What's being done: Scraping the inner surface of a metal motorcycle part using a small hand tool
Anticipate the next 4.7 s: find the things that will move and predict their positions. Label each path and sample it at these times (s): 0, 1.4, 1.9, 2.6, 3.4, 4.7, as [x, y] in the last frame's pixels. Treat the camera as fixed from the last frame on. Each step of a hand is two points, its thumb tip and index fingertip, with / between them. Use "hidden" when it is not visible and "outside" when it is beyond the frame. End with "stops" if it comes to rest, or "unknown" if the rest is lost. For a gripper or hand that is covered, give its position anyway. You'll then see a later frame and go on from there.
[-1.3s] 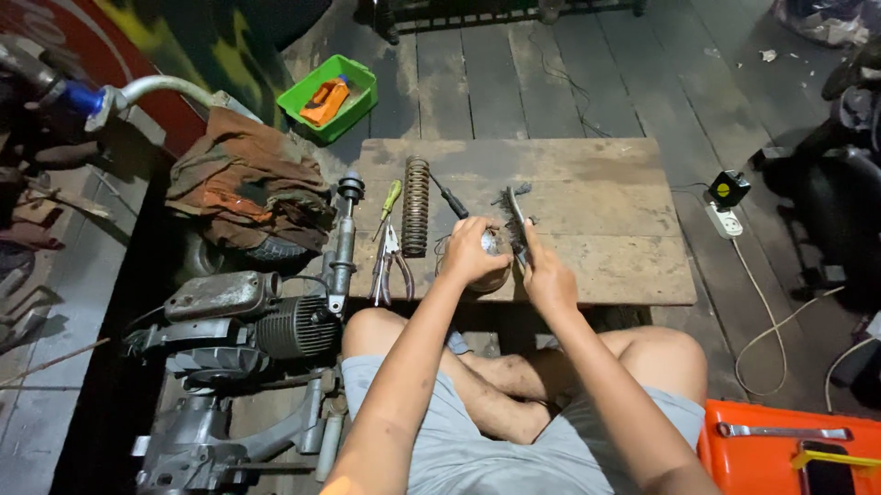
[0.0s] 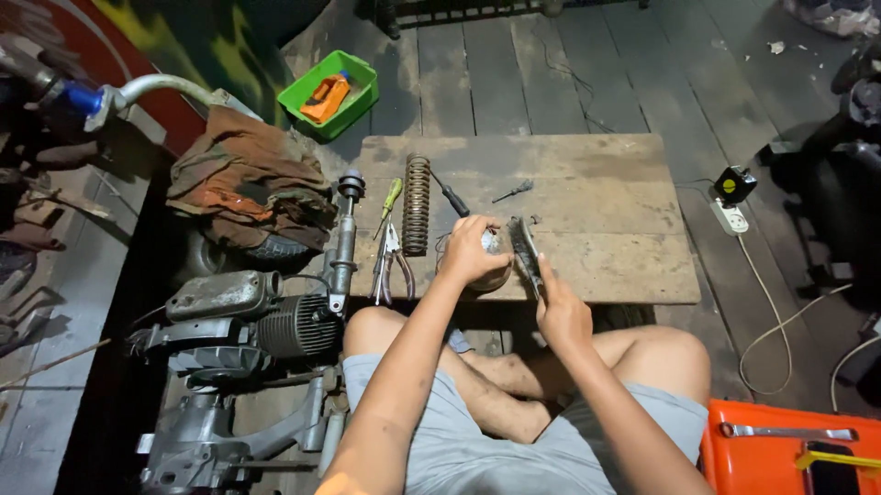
wire brush: [526, 256] [522, 240] [523, 231] [529, 244] [524, 239] [529, 260]
right hand: [543, 297]/[541, 257] [536, 277]/[532, 240] [543, 268]/[539, 233] [547, 280]/[544, 247] [539, 274]/[537, 241] [551, 298]/[549, 265]

